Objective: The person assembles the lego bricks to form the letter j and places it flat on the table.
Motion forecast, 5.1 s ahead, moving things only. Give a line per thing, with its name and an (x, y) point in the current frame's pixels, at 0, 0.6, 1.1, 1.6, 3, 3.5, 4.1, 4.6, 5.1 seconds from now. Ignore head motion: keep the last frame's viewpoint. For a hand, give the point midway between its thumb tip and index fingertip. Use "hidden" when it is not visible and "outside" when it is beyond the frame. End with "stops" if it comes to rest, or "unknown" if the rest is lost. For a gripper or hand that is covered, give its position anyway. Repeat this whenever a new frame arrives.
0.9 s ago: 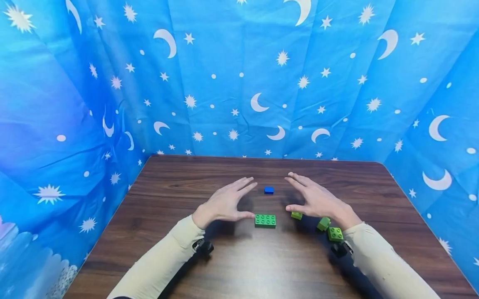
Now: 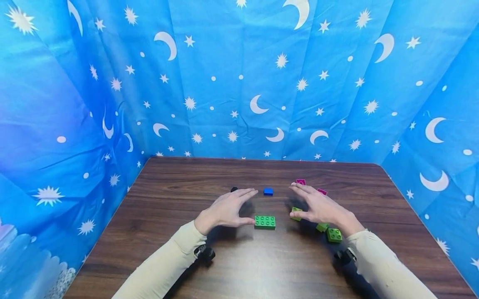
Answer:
lime green square brick: (296, 213) (296, 213) (296, 213) (296, 213) (296, 212) (297, 212) (297, 212) (294, 212) (286, 212)
left hand: (259, 206) (262, 212) (262, 215) (264, 218) (264, 220) stops
right hand: (294, 200) (295, 204) (295, 207) (297, 211) (296, 212) (297, 212) (296, 212) (294, 212) (286, 213)

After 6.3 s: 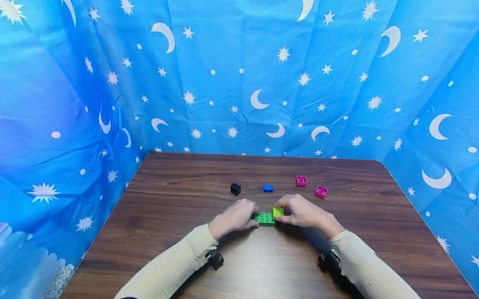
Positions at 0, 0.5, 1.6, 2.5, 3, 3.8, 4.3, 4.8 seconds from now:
left hand: (262, 220) (262, 220) (262, 221) (262, 220) (262, 221) (257, 201) (252, 192) (248, 188)

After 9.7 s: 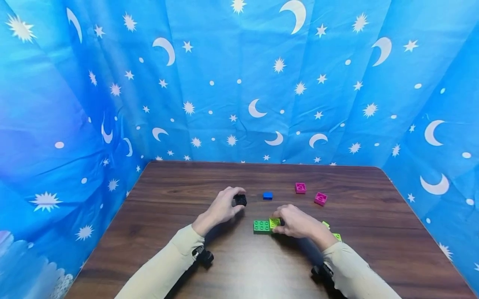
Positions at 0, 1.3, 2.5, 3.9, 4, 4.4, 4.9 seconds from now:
black square brick: (239, 200) (245, 210) (248, 216) (251, 222) stops
left hand: (248, 199) (253, 209) (257, 216) (260, 223) stops

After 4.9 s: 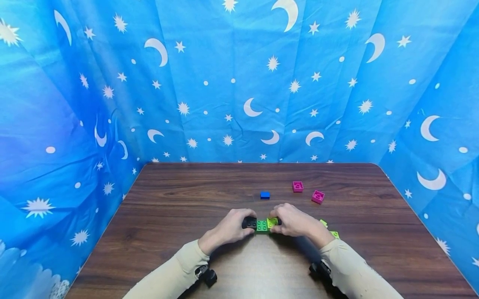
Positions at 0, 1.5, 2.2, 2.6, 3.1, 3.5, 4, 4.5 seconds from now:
right hand: (273, 225) (271, 225) (277, 221) (287, 218) (297, 219) (308, 221) (318, 224) (321, 227)

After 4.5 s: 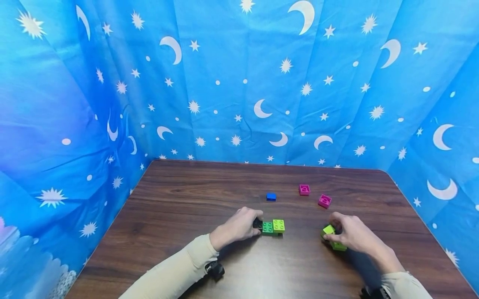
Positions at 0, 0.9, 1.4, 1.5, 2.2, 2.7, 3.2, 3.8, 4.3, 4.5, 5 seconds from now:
lime green square brick: (329, 231) (328, 229) (327, 228) (326, 227) (323, 227) (321, 227) (315, 223) (310, 219) (305, 217) (301, 217) (295, 216)
right hand: (329, 231) (330, 229) (326, 227) (325, 227) (323, 225) (322, 224) (316, 222) (310, 218) (305, 216) (302, 216) (295, 215)

